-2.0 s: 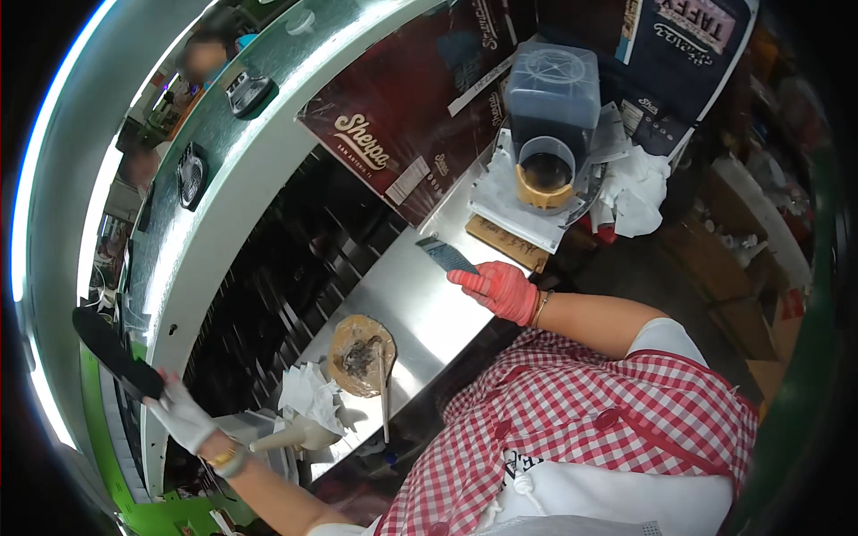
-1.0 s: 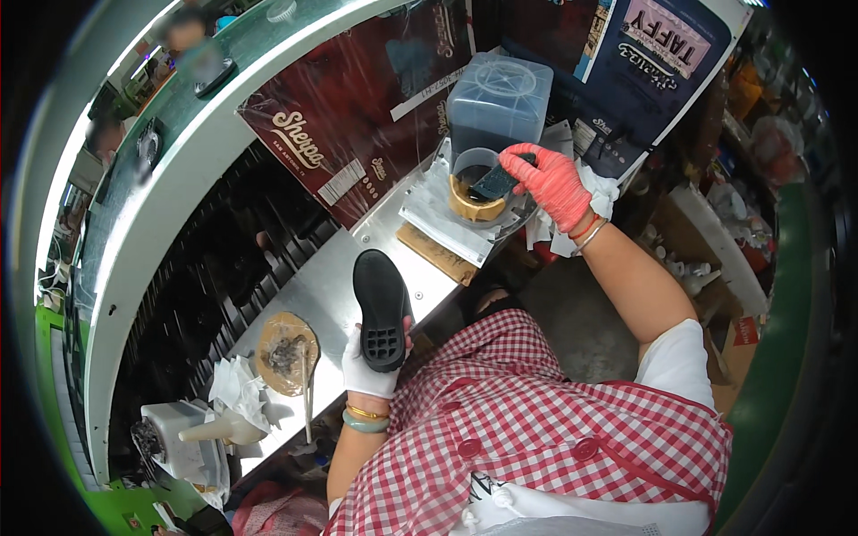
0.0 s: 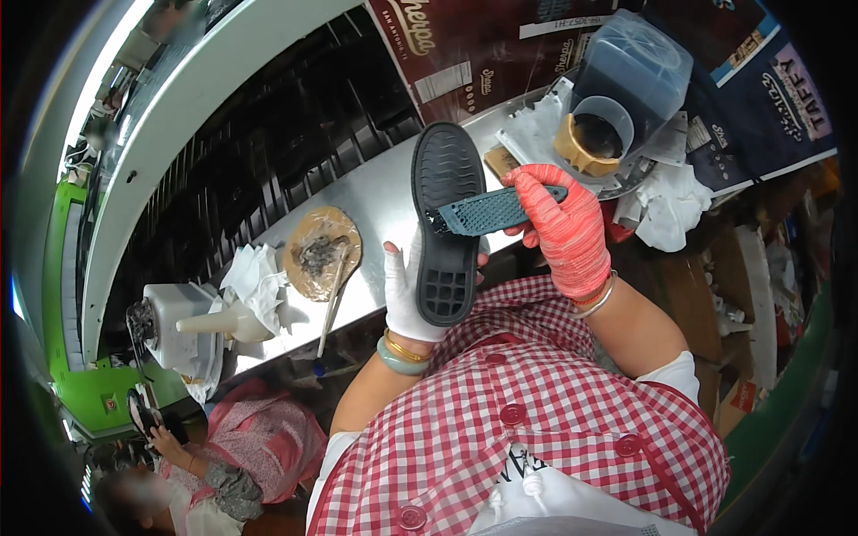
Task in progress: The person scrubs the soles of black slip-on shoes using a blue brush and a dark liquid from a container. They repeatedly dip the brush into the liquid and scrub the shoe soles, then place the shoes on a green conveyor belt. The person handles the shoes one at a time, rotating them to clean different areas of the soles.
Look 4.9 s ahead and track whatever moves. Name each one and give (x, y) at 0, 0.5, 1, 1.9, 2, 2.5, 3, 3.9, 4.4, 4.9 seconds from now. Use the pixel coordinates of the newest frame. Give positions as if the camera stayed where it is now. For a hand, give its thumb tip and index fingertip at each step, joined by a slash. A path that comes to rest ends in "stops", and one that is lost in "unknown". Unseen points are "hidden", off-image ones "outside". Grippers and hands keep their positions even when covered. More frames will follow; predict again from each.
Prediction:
blue brush: (491, 212) (481, 247) (480, 273) (455, 286) (452, 288) (478, 286) (595, 147) (578, 174) (465, 238) (481, 188)
black shoe sole: (448, 222) (442, 213) (450, 207) (487, 282) (487, 285) (487, 293) (376, 181) (438, 214) (429, 215) (441, 224)
left hand: (375, 243)/(450, 216) (375, 236)/(441, 212) (380, 226)/(445, 194) (428, 217)/(497, 237) (446, 222)/(497, 244) (417, 218)/(495, 264) (350, 222)/(363, 176) (397, 249)/(439, 231) (385, 270)/(439, 235) (404, 287)/(451, 246)
right hand: (522, 181)/(509, 183) (506, 218)/(494, 222) (501, 245)/(489, 241) (446, 255)/(451, 253) (440, 262)/(446, 260) (487, 261)/(480, 263) (648, 121)/(628, 117) (623, 144)/(603, 149) (495, 209)/(478, 209) (516, 165)/(497, 162)

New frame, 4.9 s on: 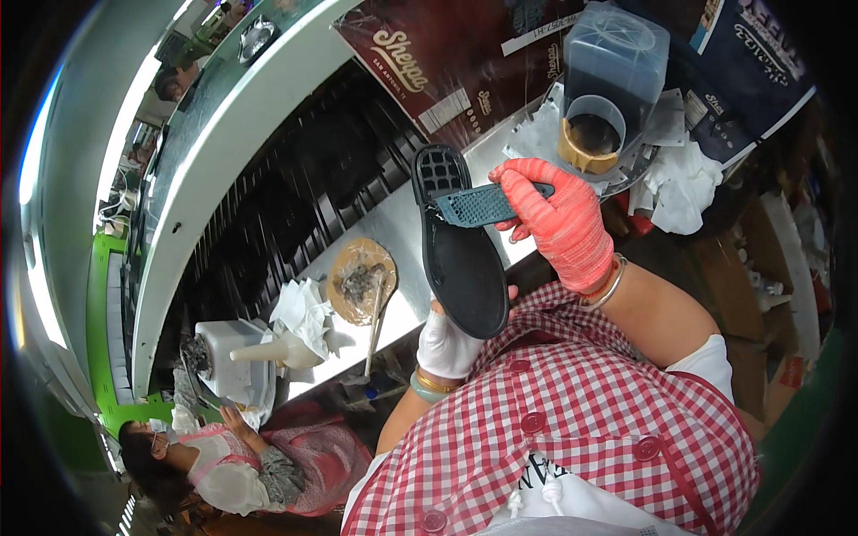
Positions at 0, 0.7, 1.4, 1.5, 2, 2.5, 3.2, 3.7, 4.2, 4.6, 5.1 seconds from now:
blue brush: (483, 205) (484, 246) (465, 305) (451, 308) (416, 301) (427, 282) (479, 259) (421, 280) (449, 240) (500, 169) (469, 185)
black shoe sole: (459, 241) (462, 237) (486, 254) (486, 261) (462, 287) (454, 278) (450, 275) (464, 281) (450, 270) (304, 225) outside
left hand: (430, 302)/(472, 261) (431, 292)/(474, 258) (417, 277)/(462, 265) (416, 279)/(459, 274) (427, 321)/(428, 276) (388, 258)/(421, 276) (388, 256)/(408, 271) (411, 293)/(432, 265) (380, 284)/(419, 275) (226, 322)/(256, 257) (240, 178)/(229, 162)
right hand: (508, 179)/(494, 179) (503, 215)/(492, 221) (471, 278)/(465, 280) (452, 283)/(451, 286) (408, 282)/(414, 282) (423, 261)/(429, 261) (478, 235)/(480, 237) (464, 287)/(444, 269) (503, 250)/(487, 226) (536, 196)/(529, 167) (504, 217)/(486, 200)

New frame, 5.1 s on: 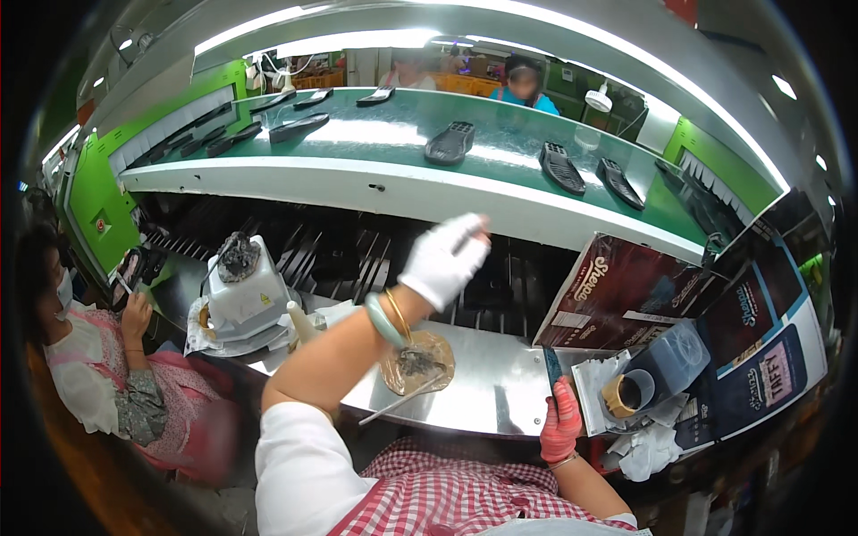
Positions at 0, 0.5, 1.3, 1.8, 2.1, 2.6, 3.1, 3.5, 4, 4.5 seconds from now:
blue brush: (554, 371) (535, 375) (524, 376) (540, 372) (631, 389) (638, 395) (641, 395) (595, 412) (550, 409) (533, 429)
black shoe sole: (235, 138) (235, 138) (286, 129) (375, 142) (529, 377) (520, 405) (544, 398) (533, 400) (534, 395) (533, 390)
left hand: (483, 243)/(482, 223) (290, 148)/(277, 129) (266, 125)/(259, 126) (297, 165)/(320, 161) (461, 420)/(461, 383) (464, 399)/(484, 411) (493, 390)/(511, 392) (472, 387)/(503, 393) (472, 385)/(509, 393) (470, 379)/(514, 383)
right hand: (554, 403)/(558, 387) (534, 406)/(539, 389) (521, 410)/(529, 389) (532, 401)/(547, 384) (638, 405)/(642, 391) (652, 389)/(649, 386) (656, 388)/(652, 386) (626, 401)/(616, 400) (574, 398)/(563, 399) (553, 419)/(544, 419)

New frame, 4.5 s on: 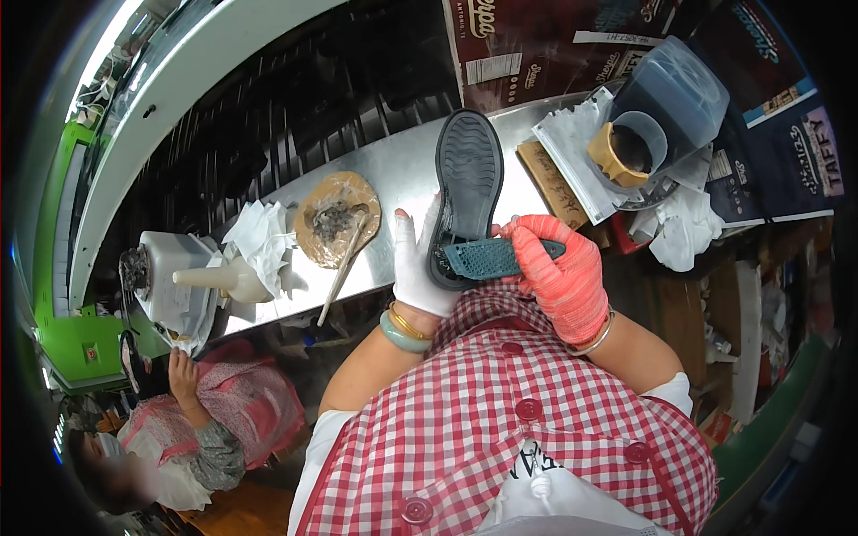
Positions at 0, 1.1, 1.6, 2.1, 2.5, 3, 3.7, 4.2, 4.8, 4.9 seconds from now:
blue brush: (493, 257) (468, 275) (523, 269) (653, 155) (650, 159) (527, 207) (533, 173) (523, 200) (504, 271) (492, 275)
black shoe sole: (465, 198) (495, 281) (482, 275) (437, 197) (453, 214) (472, 189) (484, 202) (483, 202) (483, 212) (484, 221)
left hand: (389, 213)/(455, 187) (439, 197)/(508, 231) (442, 211)/(492, 251) (372, 206)/(419, 193) (408, 232)/(453, 227) (414, 215)/(476, 198) (428, 247)/(483, 220) (425, 242)/(482, 223) (410, 228)/(477, 224) (407, 231)/(475, 232)
right hand: (518, 233)/(506, 234) (457, 253)/(457, 251) (544, 249)/(537, 251) (675, 144)/(667, 142) (669, 142)/(662, 145) (569, 181)/(545, 178) (571, 157)/(553, 150) (560, 177)/(538, 179) (526, 250)/(512, 245) (511, 252)/(498, 247)

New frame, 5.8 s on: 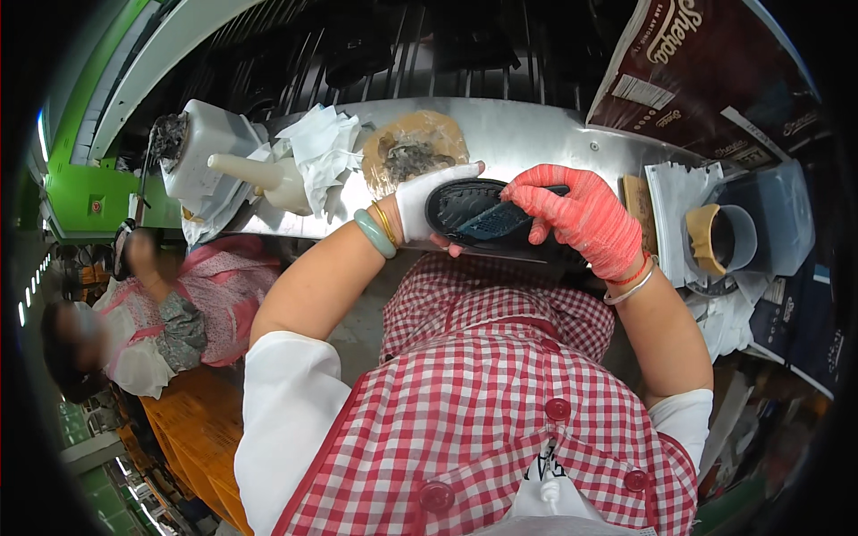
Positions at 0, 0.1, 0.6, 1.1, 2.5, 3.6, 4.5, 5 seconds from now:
blue brush: (496, 218) (502, 215) (535, 213) (595, 238) (643, 183) (574, 154) (567, 157) (586, 179)
black shoe sole: (499, 221) (502, 218) (503, 214) (502, 211) outside outside stops
black shoe sole: hidden hidden hidden hidden hidden hidden outside (184, 3)
left hand: (476, 178)/(499, 198) (477, 160)/(499, 195) (477, 156)/(495, 193) (480, 149)/(493, 195) outside (519, 173)/(526, 155) outside (184, 14)/(163, 20)
right hand: (516, 194)/(511, 198) (522, 192)/(517, 195) (551, 186)/(543, 189) (618, 219)/(607, 219) (641, 230)/(654, 206) (551, 192)/(541, 175) (553, 211)/(544, 179) (557, 217)/(558, 197)

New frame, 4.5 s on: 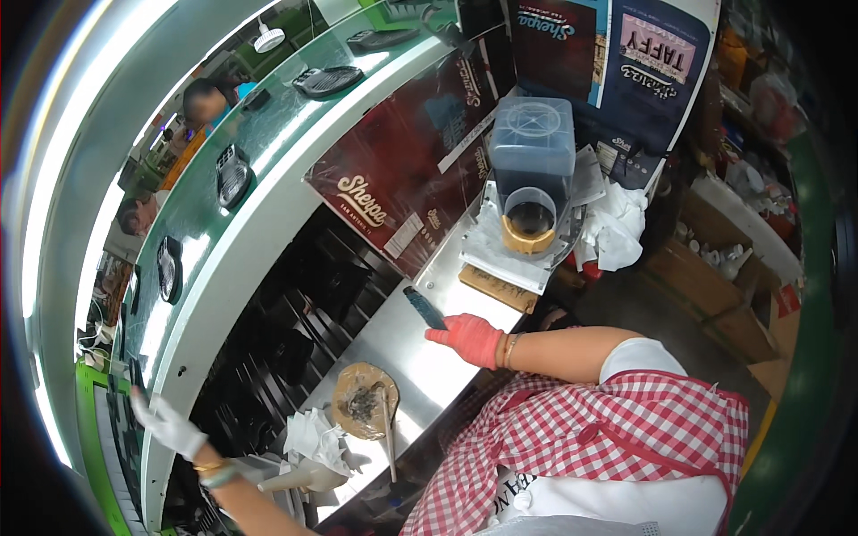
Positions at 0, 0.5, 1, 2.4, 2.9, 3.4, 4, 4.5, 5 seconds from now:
blue brush: (426, 310) (444, 309) (440, 313) (528, 84) (524, 96) stops
black shoe sole: (137, 382) (136, 393) (116, 390) hidden (505, 317) stops
left hand: (150, 394)/(134, 387) (143, 402)/(130, 411) (132, 436)/(121, 422) (522, 244)/(528, 230) (526, 241)/(528, 232) (520, 229)/(521, 225) (518, 238)/(520, 225) (515, 227)/(517, 222) (522, 237)/(529, 230)
right hand: (456, 342)/(431, 334) (457, 344)/(444, 335) (459, 346)/(438, 338) (526, 121)/(516, 99) (527, 144)/(510, 119) stops

